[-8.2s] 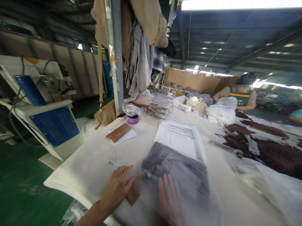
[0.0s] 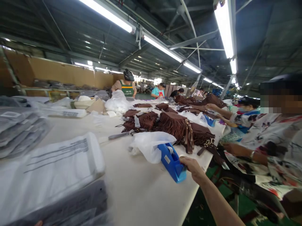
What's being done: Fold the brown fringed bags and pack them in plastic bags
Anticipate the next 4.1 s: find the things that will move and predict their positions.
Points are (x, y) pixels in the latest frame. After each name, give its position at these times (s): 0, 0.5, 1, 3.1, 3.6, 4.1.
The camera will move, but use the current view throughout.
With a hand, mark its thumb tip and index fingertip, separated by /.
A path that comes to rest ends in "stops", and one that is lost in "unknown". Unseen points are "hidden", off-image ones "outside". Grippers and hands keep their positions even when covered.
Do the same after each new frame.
strip of clear tape: (180, 159) (187, 170) outside hidden hidden hidden
strip of clear tape: hidden hidden hidden (187, 168) (185, 177) outside
right hand: (179, 157)/(180, 161) (186, 174)/(185, 177) outside (190, 165)/(189, 164) (185, 181)/(187, 184) outside

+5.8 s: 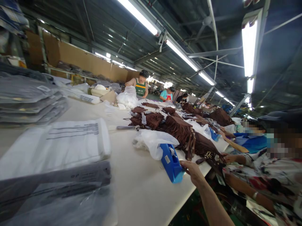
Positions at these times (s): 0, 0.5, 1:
strip of clear tape: (181, 164) (180, 176) (88, 196)
right hand: (182, 161)/(181, 163) (183, 182)/(183, 183) (89, 195)/(94, 200)

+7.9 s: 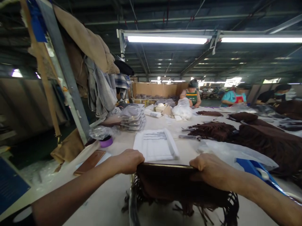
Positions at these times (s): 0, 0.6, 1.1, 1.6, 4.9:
brown fringed bag: (177, 186) (178, 176) (178, 179) (160, 155) (155, 190)
left hand: (134, 169)/(138, 172) (135, 155)/(134, 155) (143, 167)/(142, 166) (131, 137)/(132, 137) (135, 189)/(140, 181)
right hand: (193, 179)/(196, 180) (201, 168)/(206, 169) (192, 164)/(200, 167) (193, 157)/(192, 156) (164, 196)/(164, 182)

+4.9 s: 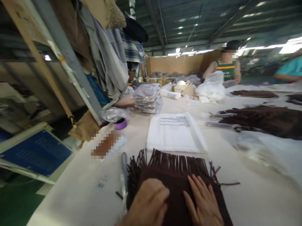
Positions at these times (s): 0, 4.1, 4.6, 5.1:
brown fringed bag: (176, 191) (175, 198) (178, 200) (176, 181)
left hand: (151, 190)/(156, 180) (151, 182)/(149, 176) (149, 186)/(148, 179) (148, 167)/(154, 170)

